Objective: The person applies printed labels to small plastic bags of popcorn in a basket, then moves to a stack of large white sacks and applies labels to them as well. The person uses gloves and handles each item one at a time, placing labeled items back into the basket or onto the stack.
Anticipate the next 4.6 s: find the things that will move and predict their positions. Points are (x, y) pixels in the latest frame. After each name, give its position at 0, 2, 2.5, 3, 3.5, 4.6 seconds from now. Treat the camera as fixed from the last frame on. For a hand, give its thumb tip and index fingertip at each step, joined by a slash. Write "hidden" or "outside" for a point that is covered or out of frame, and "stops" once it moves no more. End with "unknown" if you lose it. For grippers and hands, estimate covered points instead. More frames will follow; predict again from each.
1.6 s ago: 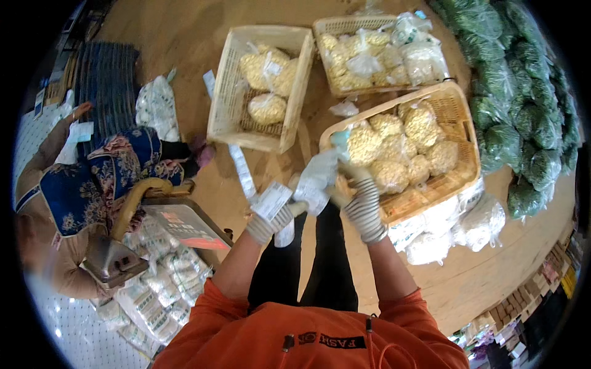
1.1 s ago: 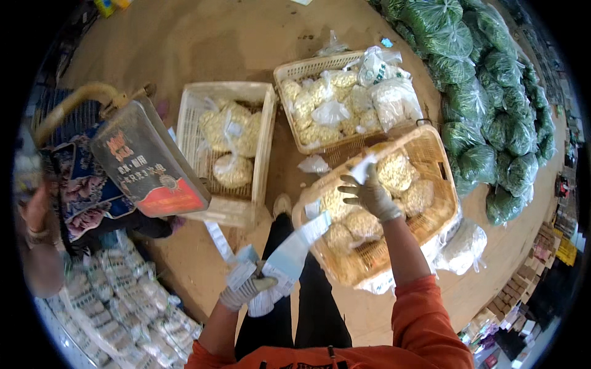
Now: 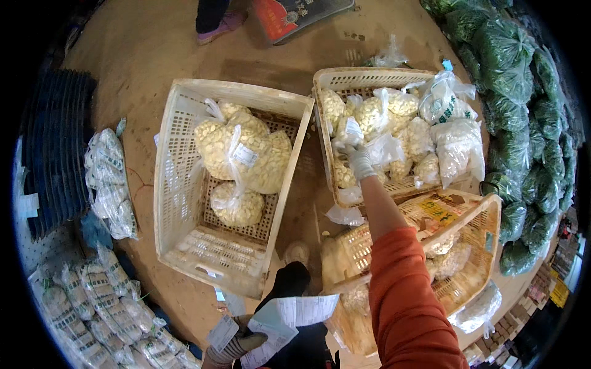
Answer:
long strip of printed labels: (288, 315) outside outside outside stops
loose printed label: (223, 332) outside outside outside outside outside
small bag of popcorn: (344, 172) (192, 280) stops
left hand: (264, 338)/(265, 321) outside outside outside outside outside
right hand: (344, 142)/(342, 145) outside outside outside outside outside

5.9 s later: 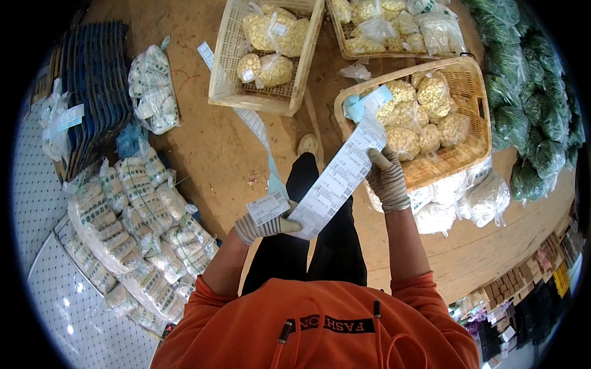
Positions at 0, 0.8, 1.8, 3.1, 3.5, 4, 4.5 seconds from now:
long strip of printed labels: (340, 175) (334, 169) (336, 175) (340, 150) (337, 147) (330, 146) (310, 147)
loose printed label: (268, 208) (268, 212) (268, 215) (272, 196) (272, 183) (270, 191) (261, 176)
bag of popcorn: (402, 143) (402, 143) (402, 143) (402, 143) (400, 143) (397, 142) (301, 75)
left hand: (302, 228)/(302, 213) (301, 231)/(302, 210) (301, 234)/(302, 219) (302, 212)/(302, 201) (295, 197)/(295, 184) (299, 195)/(300, 186) (292, 170)/(291, 157)
right hand: (372, 151)/(370, 141) (338, 193)/(333, 179) (356, 181)/(341, 171) (404, 161)/(408, 158) (380, 153)/(391, 138) (404, 157)/(400, 159) (310, 91)/(307, 94)

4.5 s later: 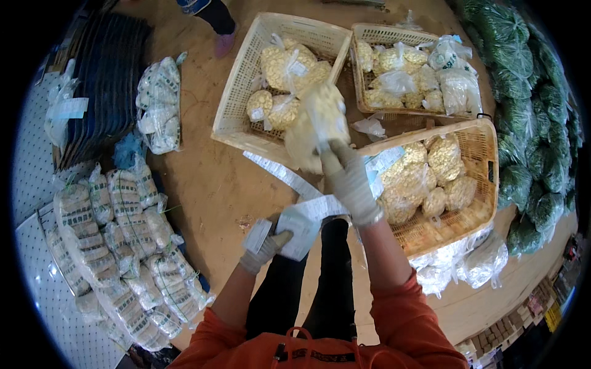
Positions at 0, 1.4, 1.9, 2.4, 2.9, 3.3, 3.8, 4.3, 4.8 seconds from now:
long strip of printed labels: (314, 210) (366, 196) (363, 201) (324, 192) (333, 187) (363, 190) (367, 198) (366, 197) (332, 207)
loose printed label: (257, 235) (310, 234) (300, 234) (263, 220) (274, 216) (304, 223) (309, 231) (316, 235) (273, 245)
bag of popcorn: (316, 127) (272, 91) stops
bag of popcorn: (433, 202) (428, 199) (435, 205) (360, 138) (288, 60) stops
bag of popcorn: (460, 192) (460, 192) (460, 192) (460, 192) (460, 192) (460, 192) (455, 190) (459, 190) (429, 210)
left hand: (292, 234)/(292, 218) (336, 251)/(334, 241) (330, 247)/(328, 236) (293, 220)/(291, 209) (311, 229)/(313, 213) (340, 238)/(341, 225) (331, 254)/(331, 240) (341, 251)/(340, 241) (303, 252)/(302, 244)
right hand: (326, 152)/(322, 153) (424, 199)/(438, 199) (433, 204)/(446, 203) (396, 152)/(392, 136) (337, 209)/(332, 216) (346, 228)/(349, 216) (470, 205)/(472, 204) (447, 190)/(464, 189) (439, 214)/(449, 205)

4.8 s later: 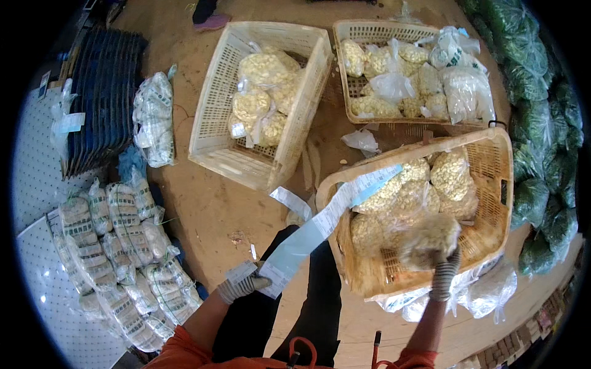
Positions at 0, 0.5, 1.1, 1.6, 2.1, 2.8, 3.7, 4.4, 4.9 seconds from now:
long strip of printed labels: (309, 235) (277, 217) (305, 228) (332, 226) (337, 221) (300, 248) (330, 228) (364, 227) (353, 225)
loose printed label: (241, 272) (226, 238) (240, 250) (248, 257) (258, 261) (237, 261) (264, 258) (315, 264) (281, 259)
bag of popcorn: (428, 240) (251, 70) stops
bag of popcorn: (414, 201) (414, 201) (414, 201) (414, 201) (416, 199) (391, 222) (253, 149) stops
bag of popcorn: (451, 174) (451, 174) (451, 174) (451, 174) (451, 174) (451, 174) (451, 174) (451, 174) (449, 161)
left hand: (271, 282)/(274, 273) (265, 241)/(269, 221) (281, 269)/(288, 249) (273, 282)/(279, 264) (287, 282)/(292, 270) (261, 278)/(262, 257) (305, 278)/(310, 262) (333, 284)/(341, 274) (302, 276)/(306, 257)
right hand: (437, 247)/(451, 236) (297, 218)/(302, 204) (302, 256)/(319, 237) (426, 237)/(423, 238) (417, 197)/(433, 199) (373, 248)/(375, 240) (310, 270)/(325, 257) (378, 270)/(370, 261) (446, 173)/(463, 167)

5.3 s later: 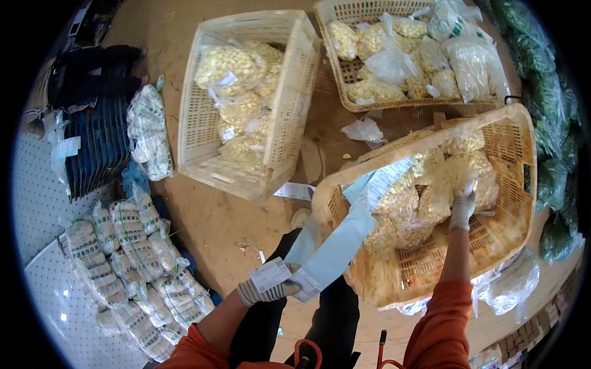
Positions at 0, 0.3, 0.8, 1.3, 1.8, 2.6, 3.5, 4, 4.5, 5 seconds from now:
long strip of printed labels: (344, 238) (310, 241) (285, 246) (321, 249) (345, 223) (328, 227) (300, 238) (326, 251) (333, 235) (309, 248)
loose printed label: (271, 274) (231, 280) (225, 279) (257, 290) (252, 274) (244, 270) (234, 270) (251, 280) (255, 274) (229, 275)
bag of popcorn: (452, 183) (403, 244) (243, 125) stops
bag of popcorn: (434, 203) (434, 203) (434, 203) (434, 203) (434, 203) (425, 232) (253, 119) stops
bag of popcorn: (380, 235) (380, 235) (380, 235) (380, 235) (380, 235) (380, 235) (380, 235) (380, 235) (377, 229) (384, 247)
left hand: (303, 291)/(302, 275) (259, 292)/(261, 279) (266, 291)/(269, 270) (298, 310)/(307, 291) (287, 298)/(291, 278) (272, 290)/(274, 274) (275, 290)/(283, 269) (285, 304)/(290, 283) (288, 298)/(289, 280) (259, 290)/(259, 279)
right hand: (456, 186)/(464, 183) (415, 264)/(431, 242) (278, 293)/(282, 291) (303, 302)/(308, 288) (464, 216)/(458, 217) (432, 238)/(444, 229) (304, 266)/(313, 260) (416, 249)/(405, 246) (374, 235)/(394, 229) (389, 255)/(398, 245)

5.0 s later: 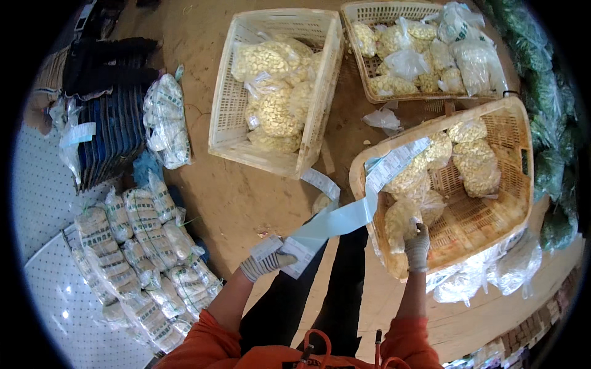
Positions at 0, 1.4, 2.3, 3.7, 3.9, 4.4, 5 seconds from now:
long strip of printed labels: (344, 218) (369, 210) (343, 211) (322, 205) (338, 209) (368, 215) (371, 206)
loose printed label: (266, 247) (303, 254) (278, 245) (260, 237) (276, 243) (302, 244) (297, 248)
bag of popcorn: (404, 224) (271, 120) stops
bag of popcorn: (428, 207) (428, 207) (421, 212) (301, 67) stops
left hand: (297, 260)/(295, 250) (334, 275)/(338, 258) (308, 257)/(302, 249) (304, 236)/(305, 214) (312, 263)/(317, 240) (346, 261)/(348, 243) (340, 267)/(347, 249)
right hand: (408, 231)/(416, 222) (427, 221)/(428, 218) (432, 230)/(432, 228) (329, 234)/(329, 229) (345, 234)/(340, 238) (376, 237)/(380, 233) (477, 127)/(446, 129)

